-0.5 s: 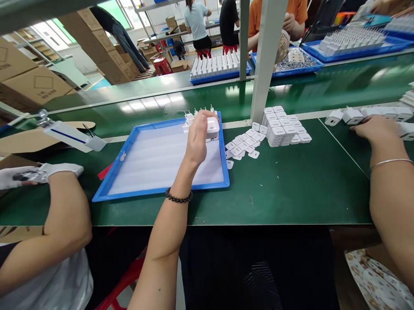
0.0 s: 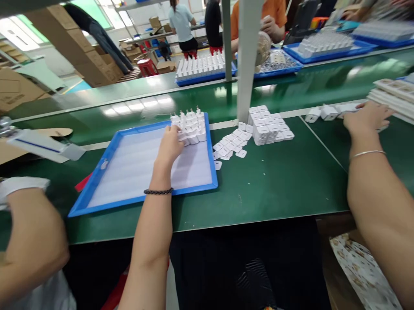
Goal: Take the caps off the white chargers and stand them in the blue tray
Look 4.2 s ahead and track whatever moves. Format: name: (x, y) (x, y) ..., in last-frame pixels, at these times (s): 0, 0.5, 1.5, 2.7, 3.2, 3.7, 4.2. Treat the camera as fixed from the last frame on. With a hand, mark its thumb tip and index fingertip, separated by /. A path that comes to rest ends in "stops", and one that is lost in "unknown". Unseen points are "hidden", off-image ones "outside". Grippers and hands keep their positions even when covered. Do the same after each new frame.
white charger: hidden hidden (234, 138) (244, 155) (244, 156) stops
flat white charger cap: hidden hidden (242, 156) (251, 147) (247, 152) stops
left hand: (184, 143)/(182, 132) (188, 130)/(182, 117) (231, 146)/(234, 132) (256, 166)/(253, 149) (256, 169)/(253, 141) (256, 167)/(251, 139) (255, 170)/(253, 141)

